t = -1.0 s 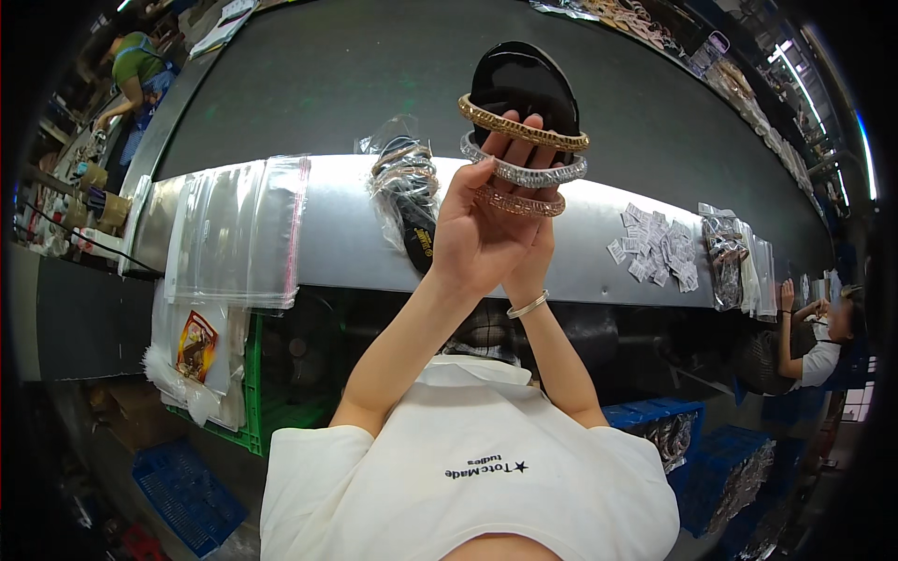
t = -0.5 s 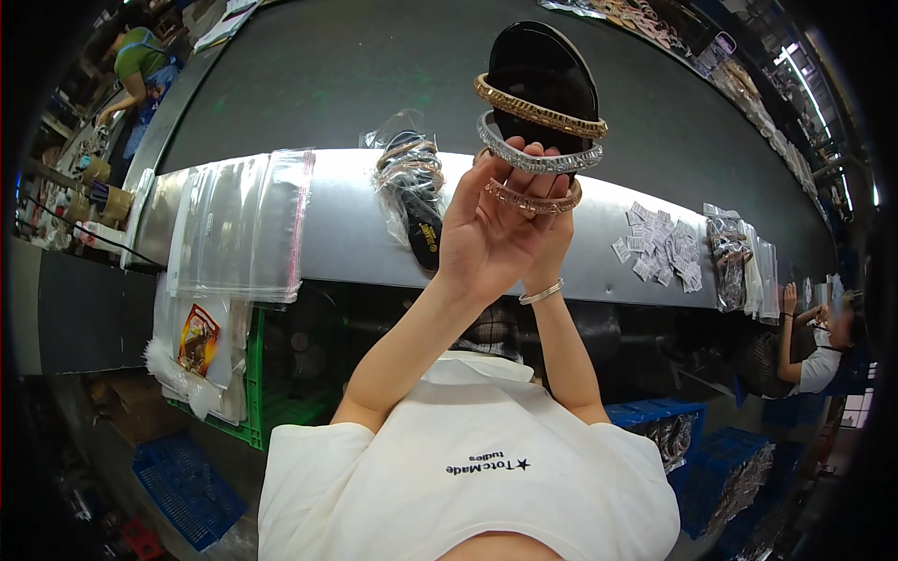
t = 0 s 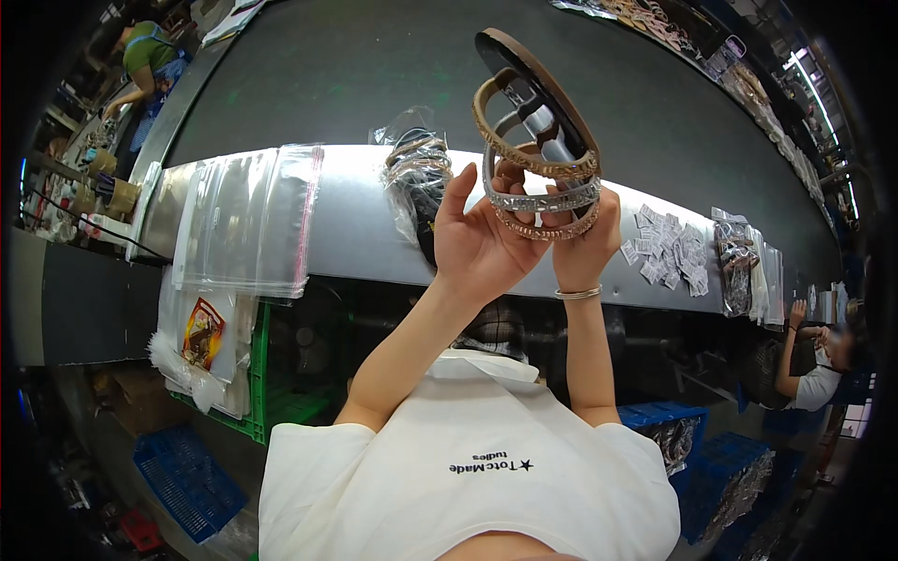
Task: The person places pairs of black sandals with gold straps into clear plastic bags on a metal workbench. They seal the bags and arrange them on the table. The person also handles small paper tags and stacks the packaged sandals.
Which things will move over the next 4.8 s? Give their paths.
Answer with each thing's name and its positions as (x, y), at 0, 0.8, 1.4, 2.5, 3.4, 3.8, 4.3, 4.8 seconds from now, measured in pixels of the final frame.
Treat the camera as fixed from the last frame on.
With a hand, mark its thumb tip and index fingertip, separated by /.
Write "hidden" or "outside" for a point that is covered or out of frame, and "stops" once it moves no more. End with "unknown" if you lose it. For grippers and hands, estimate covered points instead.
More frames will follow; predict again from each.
black sandal with gold and silver straps: (544, 144) (524, 148) (521, 151) (389, 125) (120, 251) (105, 257) (105, 218) (127, 189)
left hand: (462, 170)/(491, 163) (463, 180)/(493, 163) (462, 183)/(493, 164) (440, 248)/(422, 199) (208, 273)/(163, 292) (196, 268)/(139, 304) (184, 241)/(134, 286) (191, 222)/(142, 267)
right hand: (557, 191)/(581, 189) (556, 208)/(575, 201) (553, 208)/(571, 203) (424, 186)/(414, 183) (96, 229)/(78, 202) (89, 238)/(83, 220) (94, 175)/(100, 185) (121, 121)/(127, 161)

